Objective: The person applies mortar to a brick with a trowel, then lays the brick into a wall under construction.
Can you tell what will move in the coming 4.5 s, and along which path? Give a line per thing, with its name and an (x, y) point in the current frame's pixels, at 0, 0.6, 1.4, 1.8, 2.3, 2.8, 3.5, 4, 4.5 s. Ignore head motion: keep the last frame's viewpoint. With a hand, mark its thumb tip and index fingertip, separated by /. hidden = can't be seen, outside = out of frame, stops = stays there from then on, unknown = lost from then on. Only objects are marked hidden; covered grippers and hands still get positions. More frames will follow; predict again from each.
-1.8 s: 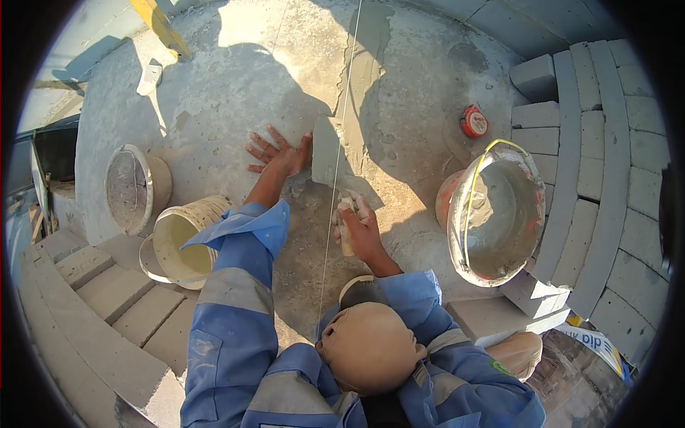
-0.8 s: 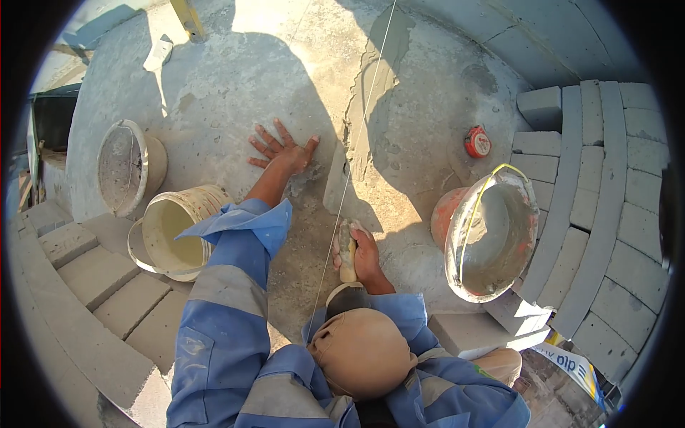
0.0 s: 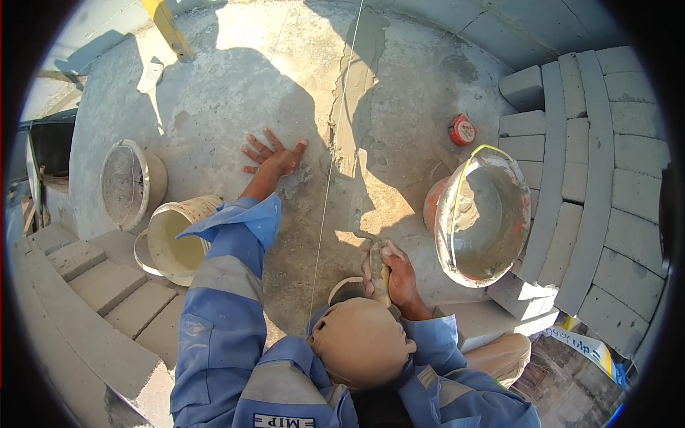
steel trowel with wooden handle: (367, 238) (502, 230) (430, 259) (341, 244) (344, 237) (353, 168) (358, 211) (361, 251) (518, 248)
left hand: (309, 138)/(263, 127) (303, 143)/(260, 129) (285, 222)/(257, 200) stops
right hand: (386, 249)/(368, 248) (511, 266)/(513, 254) (424, 308)/(426, 296) (346, 256)/(337, 253) (351, 246)/(341, 247) (359, 190)/(373, 182) (366, 241)/(377, 225) (377, 296)/(387, 275) (512, 298)/(525, 279)

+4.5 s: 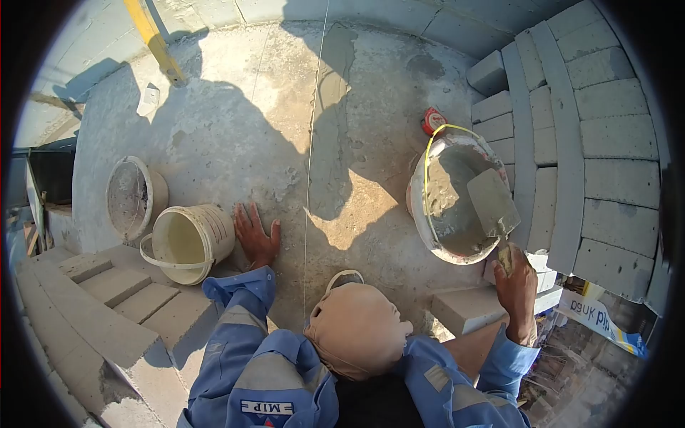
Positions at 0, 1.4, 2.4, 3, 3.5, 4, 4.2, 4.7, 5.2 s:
steel trowel with wooden handle: (497, 216) (509, 237) (470, 203) (521, 228) (480, 221) (457, 199) (466, 207) (502, 238) (505, 238)
large light-grey concrete block: (484, 306) (484, 306) (520, 387) outside outside outside outside outside outside
left hand: (276, 222)/(251, 203) (459, 371)/(457, 329) (489, 405)/(508, 381) outside/(561, 415) outside outside outside outside outside
right hand: (499, 265)/(510, 246) (507, 269)/(507, 261) (468, 221)/(466, 221) (516, 253)/(510, 252) (483, 240)/(486, 215) (453, 225)/(454, 216) (464, 231)/(461, 232) (501, 262)/(501, 256) (518, 250)/(514, 241)

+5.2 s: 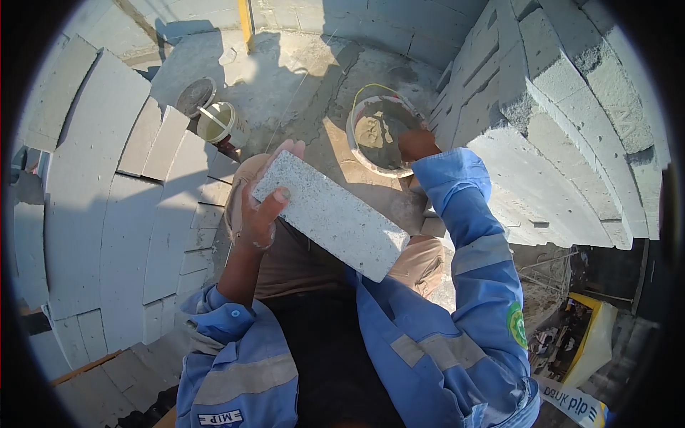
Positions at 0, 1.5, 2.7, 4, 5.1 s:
steel trowel with wooden handle: (394, 134) (392, 143) (423, 114) (449, 192) (360, 156)
large light-grey concrete block: (330, 217) (354, 190) (365, 183) (374, 194) (356, 188)
left hand: (282, 192)/(286, 144) (313, 171)/(316, 131) (313, 195)/(328, 128) (319, 191)/(327, 121) (314, 199)/(325, 125)
right hand: (409, 147)/(408, 144) (399, 165)/(400, 168) (464, 199)/(482, 176) (463, 292)/(483, 259) (440, 212)/(460, 174)

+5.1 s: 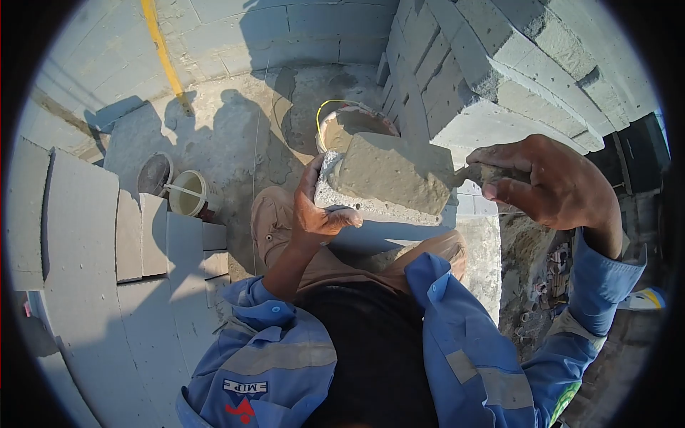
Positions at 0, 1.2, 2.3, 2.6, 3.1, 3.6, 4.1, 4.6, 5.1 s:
steel trowel with wooden handle: (417, 174) (497, 223) (489, 240) (419, 190) (372, 151) (382, 161) stops
large light-grey concrete block: (383, 203) (386, 193) (389, 184) (382, 220) (368, 236) (372, 239) (321, 224) (305, 196) (299, 167)
left hand: (363, 228)/(331, 157) (358, 215)/(325, 155) (358, 201)/(328, 144) (349, 257)/(315, 178) (333, 257)/(306, 197) (323, 274)/(309, 195) (207, 201)/(270, 149) (231, 126)/(287, 117) (254, 103)/(305, 102)
right hand: (492, 194)/(486, 160) (553, 261)/(554, 227) (522, 268)/(524, 243) (446, 215)/(445, 201) (386, 162)/(388, 164) (410, 213)/(403, 191) (373, 261)/(372, 231) (382, 260)/(370, 243) (330, 244)/(303, 246)

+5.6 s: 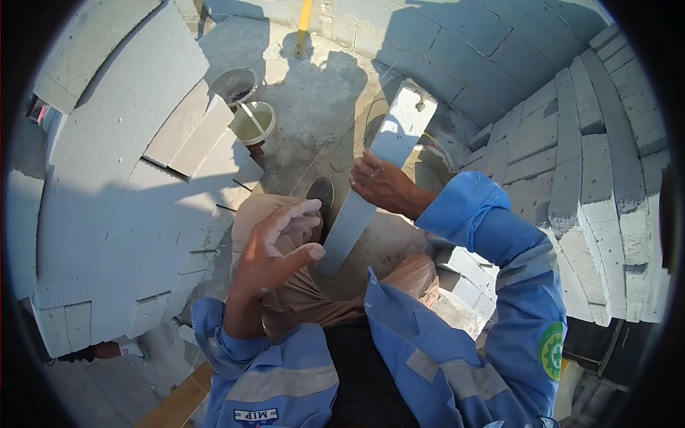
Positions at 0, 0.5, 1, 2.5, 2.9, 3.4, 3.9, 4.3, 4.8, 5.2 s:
large light-grey concrete block: (372, 180) (379, 147) (385, 103) (371, 104) (370, 105) stops
left hand: (320, 249)/(312, 205) (293, 203)/(296, 203) (344, 199)/(341, 160) (361, 148)/(344, 123) stops
right hand: (367, 187)/(358, 176) (385, 147)/(371, 143) (414, 90)/(387, 81) (405, 78)/(389, 73) (405, 79)/(389, 74) (405, 79)/(389, 74) (404, 80)/(388, 72) (395, 72)/(412, 74) (388, 72)/(412, 76) (388, 72)/(409, 74)

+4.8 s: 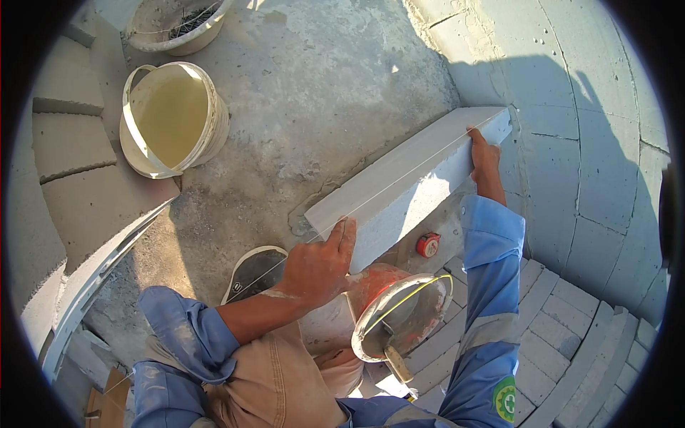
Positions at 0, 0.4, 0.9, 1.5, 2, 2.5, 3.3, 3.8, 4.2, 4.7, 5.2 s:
left hand: (350, 284)/(347, 221) (350, 278)/(347, 216) (348, 276)/(344, 212) (353, 292)/(371, 258) (295, 230)/(316, 195) (309, 223)/(323, 195) (307, 223)/(325, 195) (302, 219)/(324, 196) (311, 228)/(321, 201) (307, 220)/(314, 205) (302, 215)/(321, 194)
right hand: (468, 127)/(488, 148) (470, 127)/(488, 143) (469, 125)/(483, 143) (479, 128)/(489, 147) (415, 201)/(405, 197) (405, 209)/(395, 202) (406, 211)/(395, 203) (405, 213)/(399, 209) (363, 265)/(372, 252) (353, 254)/(353, 237) (353, 255)/(345, 240)

